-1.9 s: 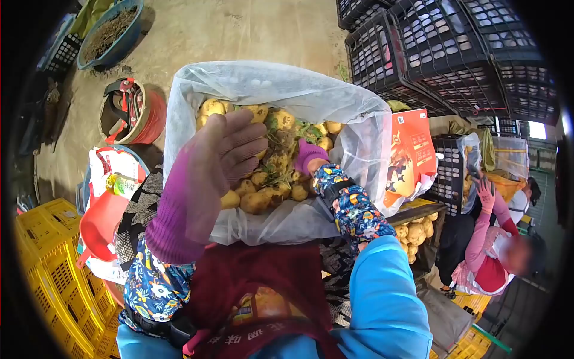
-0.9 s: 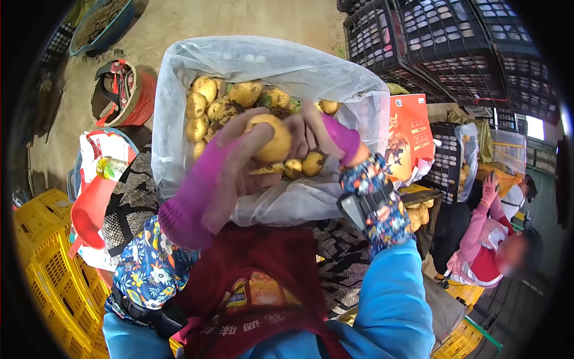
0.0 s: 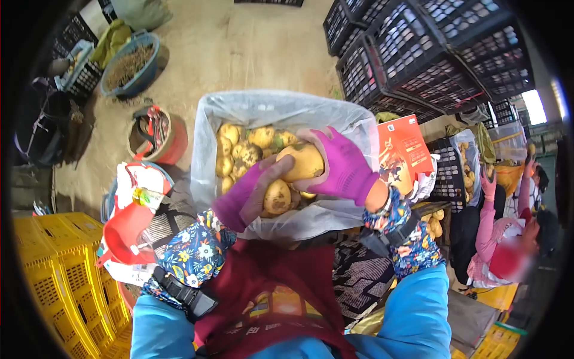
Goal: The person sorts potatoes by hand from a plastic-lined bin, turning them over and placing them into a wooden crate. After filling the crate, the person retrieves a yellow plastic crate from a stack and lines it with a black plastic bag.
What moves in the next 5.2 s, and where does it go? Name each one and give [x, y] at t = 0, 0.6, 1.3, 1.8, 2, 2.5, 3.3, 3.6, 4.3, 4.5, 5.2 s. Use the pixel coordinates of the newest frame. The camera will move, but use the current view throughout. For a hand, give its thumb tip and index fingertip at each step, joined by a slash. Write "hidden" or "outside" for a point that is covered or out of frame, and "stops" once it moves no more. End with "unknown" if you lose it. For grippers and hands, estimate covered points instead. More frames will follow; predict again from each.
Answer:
large oval yellow potato: [300, 162] [299, 168] [304, 161] [291, 154] [284, 146] [263, 134] [279, 106] [408, 238] hidden hidden hidden
round dirt-spotted potato: [276, 197] [285, 212] [271, 213] [267, 204] [264, 200] [260, 191] [261, 197] [266, 203] [248, 179] [251, 172] [302, 170]
left hand: [286, 156]/[301, 167] [299, 195]/[291, 155] [295, 191]/[294, 152] [294, 181]/[277, 135] [296, 181]/[281, 132] [260, 144]/[287, 153] [270, 158]/[285, 145] [284, 167]/[295, 147] [244, 141]/[267, 139] [248, 132]/[263, 132] [305, 191]/[295, 156]
right hand: [301, 182]/[304, 134] [300, 164]/[308, 155] [316, 137]/[311, 126] [311, 151]/[316, 135] [315, 137]/[307, 133] [311, 141]/[303, 123] [302, 147]/[321, 114] [409, 249]/[416, 233] [404, 204]/[398, 195] [317, 187]/[318, 181] [305, 169]/[315, 155]

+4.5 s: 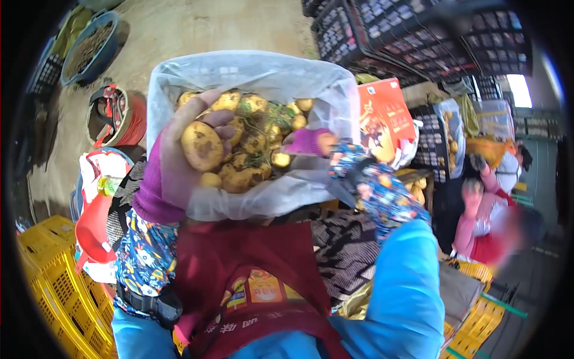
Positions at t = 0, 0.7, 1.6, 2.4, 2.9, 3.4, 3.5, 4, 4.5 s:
round dirt-spotted potato: [203, 146] [269, 137] [248, 129] [275, 104] [363, 265] [357, 262] [358, 260] [359, 242] hidden
left hand: [193, 97]/[217, 94] [272, 164]/[259, 121] [254, 157]/[247, 106] [228, 137]/[217, 99] [218, 149]/[230, 120] [225, 147]/[244, 124] [223, 148]/[240, 125] [225, 148]/[242, 123] [235, 152]/[240, 124]
right hand: [290, 155]/[290, 148] [273, 137]/[284, 119] [269, 107]/[264, 103] [263, 127]/[286, 86] [361, 262]/[368, 256] [354, 267]/[361, 257] [356, 265]/[363, 255] [357, 247]/[360, 242] [384, 236]/[387, 231]

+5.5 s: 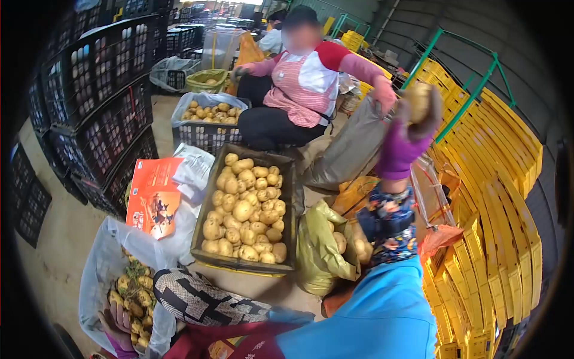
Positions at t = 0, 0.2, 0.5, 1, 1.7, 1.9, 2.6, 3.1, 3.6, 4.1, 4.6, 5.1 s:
small yellow potato: [417, 101] [466, 101] hidden hidden hidden hidden hidden hidden hidden hidden hidden hidden
oval yellow potato: hidden hidden hidden hidden [145, 283] [142, 285] [100, 305] [101, 313] [212, 216] [226, 246] [227, 247] [227, 238]
left hand: [98, 311]/[105, 301] [101, 317]/[109, 310] [96, 318]/[104, 309] [75, 330]/[81, 319] [76, 328]/[84, 318] [77, 323]/[85, 314] [91, 314]/[95, 304] [97, 315]/[96, 305] [100, 314]/[96, 303] [102, 307]/[102, 298] stops
right hand: [397, 100]/[428, 87] [447, 95]/[469, 95] [333, 97]/[335, 85] [145, 281]/[142, 277] [152, 286]/[138, 285] [141, 286]/[136, 284] [104, 313]/[87, 289] [107, 320]/[86, 302] [206, 212]/[209, 207] [232, 253]/[225, 236] [229, 237]/[226, 227] [221, 236]/[225, 226]

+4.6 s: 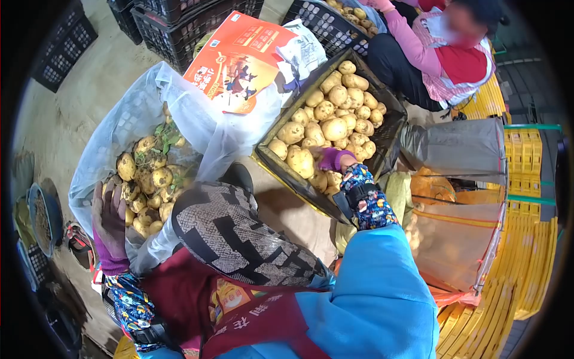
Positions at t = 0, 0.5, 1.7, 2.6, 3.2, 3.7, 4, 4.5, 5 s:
oval yellow potato: [300, 162] [308, 153] hidden hidden hidden hidden hidden hidden hidden
large speckled yellow potato: hidden hidden [151, 170] [99, 196] [91, 204] [79, 209] [85, 209] [94, 206] [185, 97]
left hand: [96, 200]/[102, 181] [94, 198]/[101, 181] [63, 216]/[71, 200] [88, 222]/[88, 192] [88, 220]/[78, 199] [87, 223]/[69, 201] [86, 226]/[73, 216] [88, 218]/[78, 206] [69, 221]/[79, 196]
right hand: [311, 153]/[312, 139] [306, 149]/[313, 138] [152, 182]/[151, 170] [92, 171]/[96, 165] [97, 208]/[87, 184] [92, 174]/[90, 154] [93, 208]/[86, 183] [102, 205]/[91, 178] [188, 87]/[165, 77]

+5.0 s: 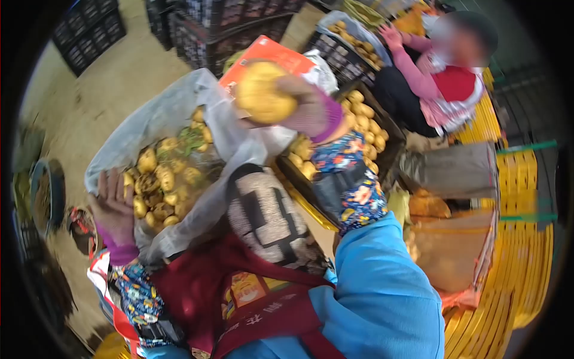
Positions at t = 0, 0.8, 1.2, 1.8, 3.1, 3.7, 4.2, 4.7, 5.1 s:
large speckled yellow potato: [265, 92] [310, 171] [311, 170] hidden hidden hidden hidden hidden hidden
round yellow potato: hidden hidden hidden hidden [206, 164] [189, 158] [112, 198] [149, 204] [153, 215]
long mud-patched potato: hidden hidden hidden hidden hidden hidden hidden [149, 154] [141, 175]
left hand: [89, 191]/[104, 171] [105, 178]/[119, 165] [101, 183]/[115, 168] [90, 194]/[104, 180] [78, 202]/[96, 184] [92, 189]/[107, 181] [99, 189]/[107, 183] [130, 178]/[134, 174] [143, 194]/[135, 171]
right hand: [274, 85]/[246, 74] [310, 179]/[310, 163] [308, 175]/[312, 165] [320, 129]/[325, 129] [209, 166]/[213, 155] [189, 166]/[193, 158] [205, 174]/[200, 160] [143, 156]/[146, 139] [139, 164]/[141, 149]

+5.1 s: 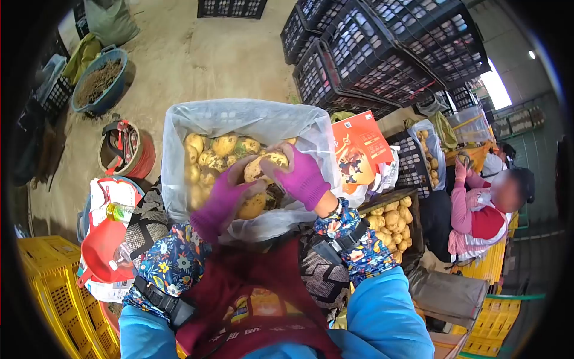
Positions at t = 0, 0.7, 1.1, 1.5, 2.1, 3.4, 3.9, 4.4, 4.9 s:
round yellow potato: [252, 204] hidden hidden hidden [258, 188] [224, 182] [216, 178] [229, 179] [256, 170]
long mud-patched potato: [265, 166] [262, 158] [268, 159] [258, 159] [258, 155] [310, 154] [358, 241] hidden hidden
left hand: [264, 184]/[260, 158] [263, 178]/[254, 153] [266, 177]/[258, 149] [260, 173]/[251, 148] [257, 173]/[252, 145] [226, 155]/[231, 153] [221, 151]/[229, 150] [236, 156]/[242, 152] [246, 156]/[256, 144]
right hand: [271, 157]/[275, 146] [258, 154]/[267, 144] [276, 136]/[276, 132] [266, 154]/[266, 142] [276, 144]/[278, 148] [317, 168]/[319, 136] [359, 239]/[367, 235] [354, 239]/[361, 233] [274, 189]/[278, 150]

